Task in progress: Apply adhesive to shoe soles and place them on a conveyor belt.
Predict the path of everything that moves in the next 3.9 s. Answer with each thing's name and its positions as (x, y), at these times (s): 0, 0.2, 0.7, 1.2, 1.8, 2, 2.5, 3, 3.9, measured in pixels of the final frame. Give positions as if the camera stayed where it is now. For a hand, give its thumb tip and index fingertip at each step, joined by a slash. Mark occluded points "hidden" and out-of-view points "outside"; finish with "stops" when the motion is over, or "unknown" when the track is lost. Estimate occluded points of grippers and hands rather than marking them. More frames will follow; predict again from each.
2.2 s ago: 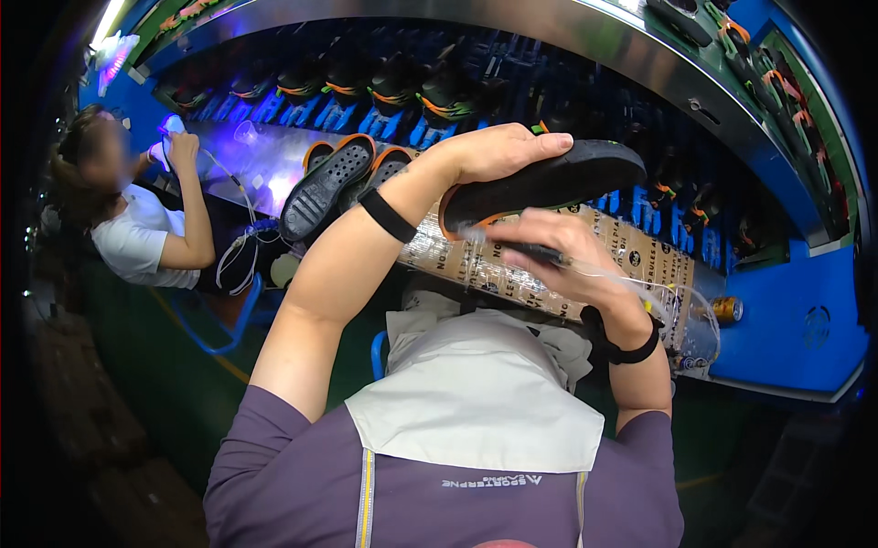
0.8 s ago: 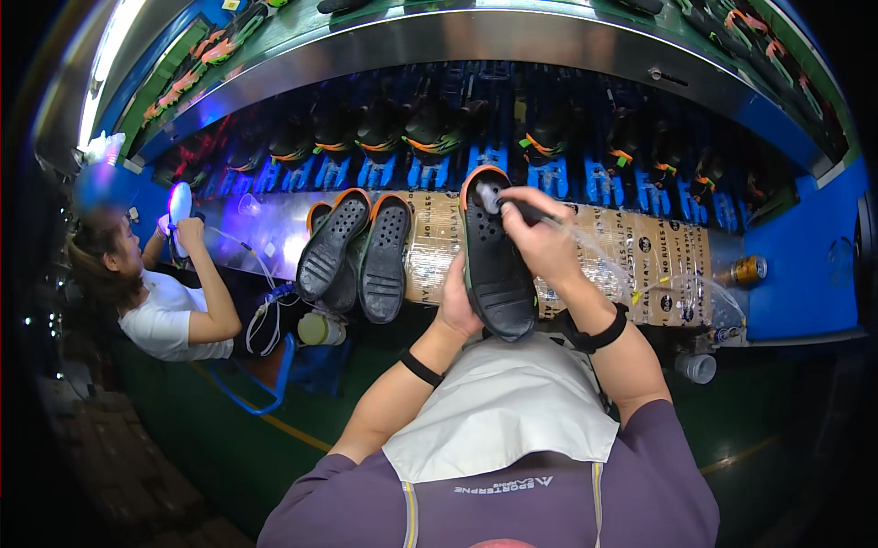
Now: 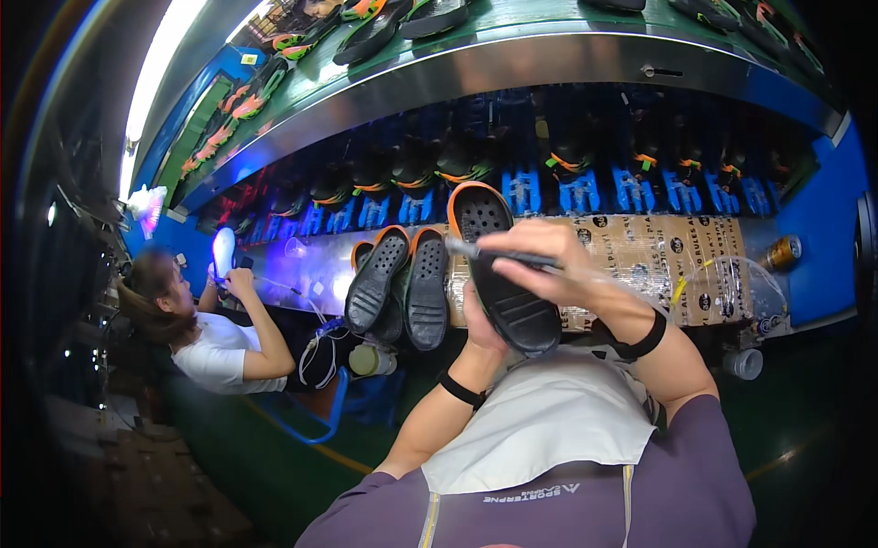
black shoe sole with orange and green trim: (502, 270) (502, 270) (480, 259) (435, 231) (443, 200) (481, 197) (516, 216) (509, 248) (470, 246)
glue brush with clear tube: (508, 255) (502, 263) (501, 262) (510, 307) (517, 297) (529, 320) (535, 312) (545, 192) (546, 232)
left hand: (466, 275)/(505, 245) (459, 276)/(505, 249) (443, 266)/(485, 241) (401, 246)/(454, 203) (398, 200)/(477, 184) (431, 191)/(494, 188) (482, 192)/(509, 202) (478, 240)/(524, 237) (448, 257)/(475, 241)
right hand: (501, 269)/(490, 249) (503, 264)/(489, 245) (497, 280)/(483, 259) (509, 336)/(488, 321) (520, 332)/(495, 312) (522, 323)/(500, 305) (535, 325)/(511, 308) (540, 211)/(533, 187) (538, 246)/(530, 236)

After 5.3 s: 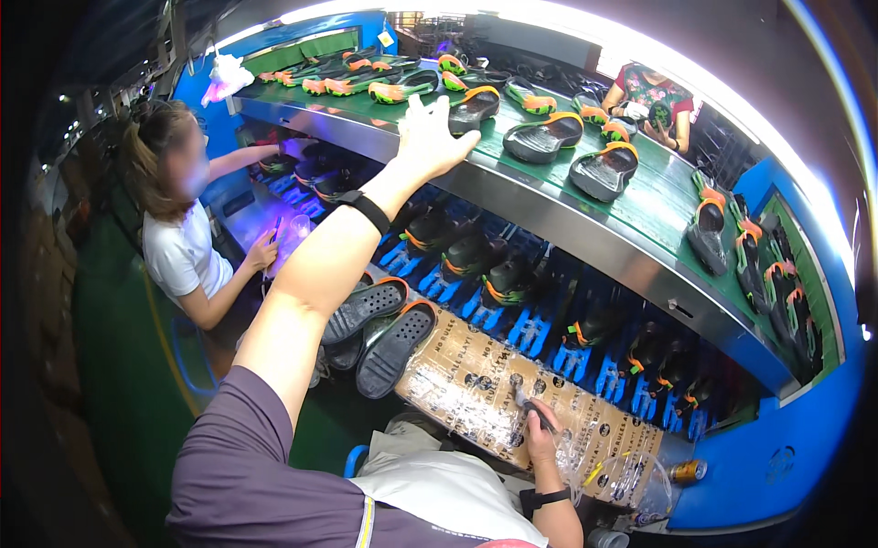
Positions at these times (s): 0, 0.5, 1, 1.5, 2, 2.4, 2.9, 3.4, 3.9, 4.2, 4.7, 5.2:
glue brush with clear tube: (532, 408) (533, 412) (531, 409) (536, 402) (557, 392) (507, 363) (495, 421) (509, 372) (471, 403) (468, 413) (485, 417) (493, 392)
black shoe sole with orange and green trim: (403, 89) (415, 83) (400, 104) (390, 136) (456, 355) (470, 386) (458, 365) (471, 382) (456, 354) (443, 328) (448, 293) (512, 305)
left hand: (465, 127)/(434, 98) (419, 104)/(414, 79) (403, 94)/(402, 92) (388, 159)/(381, 146) (437, 337)/(464, 331) (433, 347)/(483, 352) (429, 331)/(473, 335) (435, 341)/(483, 347) (420, 315)/(469, 319) (402, 292)/(472, 306) (397, 251)/(483, 274) (502, 243)/(541, 272)
right hand: (531, 413)/(533, 403) (530, 418)/(533, 407) (530, 415)/(532, 404) (534, 406)/(536, 396) (548, 391)/(545, 380) (499, 364)/(496, 353) (487, 424)/(484, 407) (498, 377)/(495, 359) (470, 406)/(465, 387) (464, 417)/(462, 396) (474, 414)/(466, 392) (485, 397)/(477, 376)

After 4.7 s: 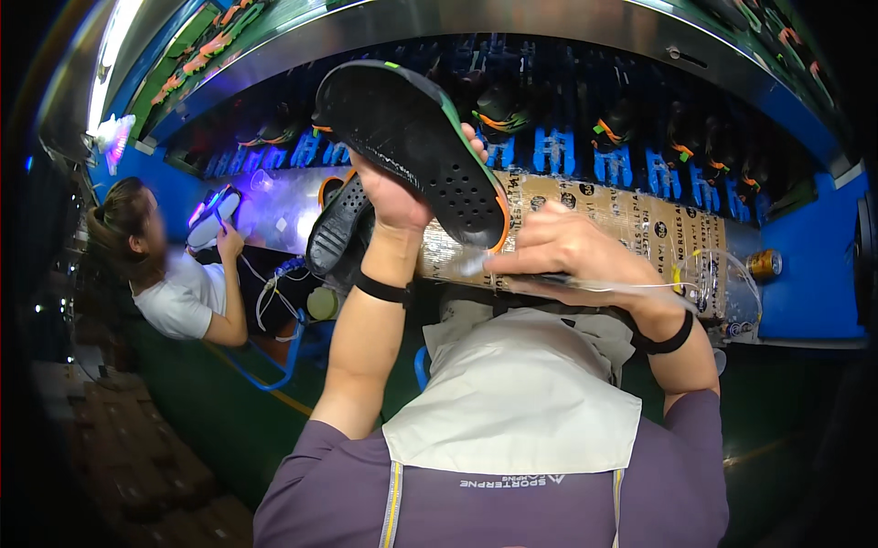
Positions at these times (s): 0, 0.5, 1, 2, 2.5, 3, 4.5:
glue brush with clear tube: (528, 274) (527, 238) (525, 235) (534, 190) (509, 264) (494, 201) (495, 274)
black shoe sole with orange and green trim: (416, 148) (501, 122) (533, 149) (489, 235) (480, 215) (481, 223) (443, 169)
left hand: (339, 138)/(448, 106) (447, 60)/(517, 73) (538, 90)/(542, 143) (456, 225)/(504, 221) (447, 207)/(497, 198) (443, 210)/(495, 192) (400, 168)/(470, 154)
right hand: (515, 275)/(492, 254) (520, 247)/(498, 228) (524, 242)/(496, 225) (518, 191)/(517, 187) (499, 270)/(495, 256) (485, 211)/(477, 187) (494, 284)/(477, 264)

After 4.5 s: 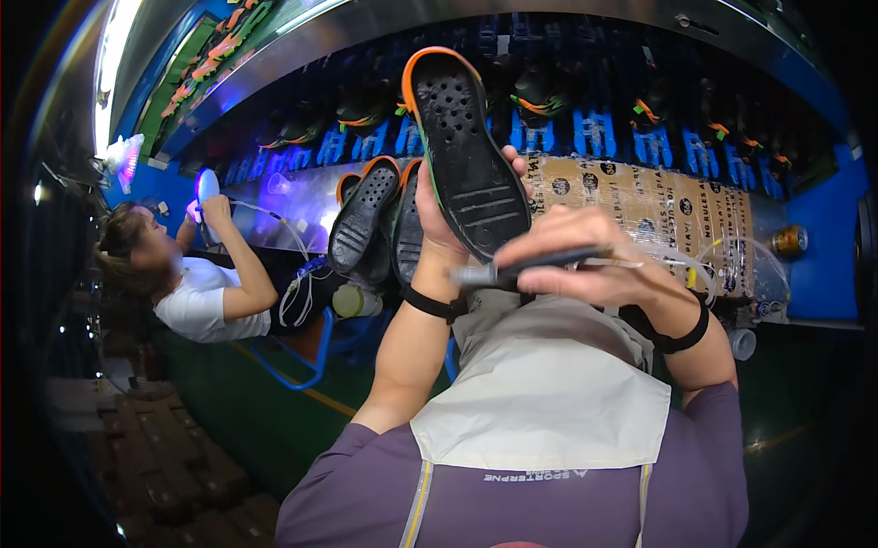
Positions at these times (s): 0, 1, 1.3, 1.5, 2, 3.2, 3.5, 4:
glue brush with clear tube: (528, 266) (556, 288) (564, 289) (562, 279) (565, 272) (586, 197) (589, 205) (603, 186)
black shoe sole with orange and green trim: (466, 153) (490, 142) (537, 143) (556, 156) (549, 169) (504, 173) (498, 166) (476, 190)
left hand: (420, 155)/(494, 136) (436, 160)/(513, 133) (473, 147)/(529, 129) (496, 145)/(540, 128) (507, 151)/(544, 147) (492, 191)/(495, 158) (492, 187)/(484, 149) (440, 195)/(480, 178)
right hand: (528, 277)/(508, 255) (549, 303)/(529, 277) (558, 299)/(534, 276) (557, 290)/(534, 270) (562, 289)/(540, 267) (576, 199)/(571, 187) (576, 213)/(568, 206) (599, 192)/(598, 177)

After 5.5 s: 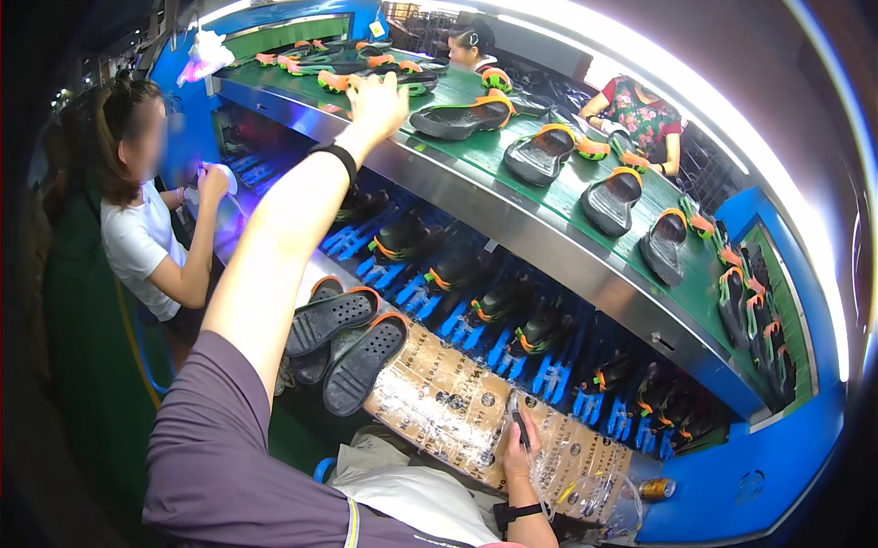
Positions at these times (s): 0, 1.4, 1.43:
black shoe sole with orange and green trim: (384, 84) (372, 294) (376, 310)
left hand: (406, 92)/(391, 77) (372, 289)/(389, 287) (379, 304)/(396, 300)
right hand: (515, 427)/(523, 413) (529, 416)/(528, 408) (530, 416)/(529, 407)

